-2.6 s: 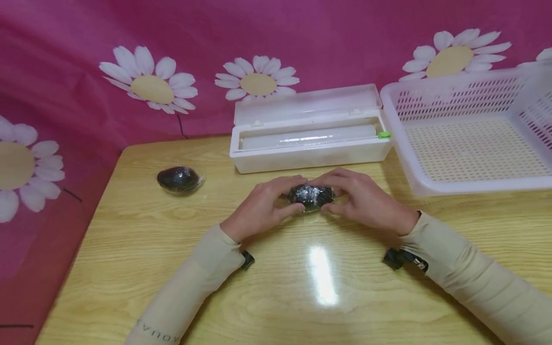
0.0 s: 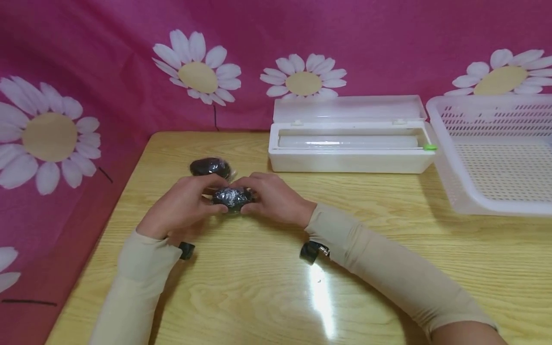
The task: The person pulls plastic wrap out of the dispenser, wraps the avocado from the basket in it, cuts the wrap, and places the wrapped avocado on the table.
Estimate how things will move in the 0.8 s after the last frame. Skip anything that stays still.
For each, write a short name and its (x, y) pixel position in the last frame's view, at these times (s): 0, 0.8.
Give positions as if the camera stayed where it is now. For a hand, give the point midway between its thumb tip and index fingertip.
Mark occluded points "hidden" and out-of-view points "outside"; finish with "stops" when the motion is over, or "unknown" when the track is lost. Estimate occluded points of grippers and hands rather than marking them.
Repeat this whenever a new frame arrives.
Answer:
dark avocado in plastic wrap: (233, 198) (204, 199)
left hand: (234, 198) (207, 197)
right hand: (241, 198) (214, 200)

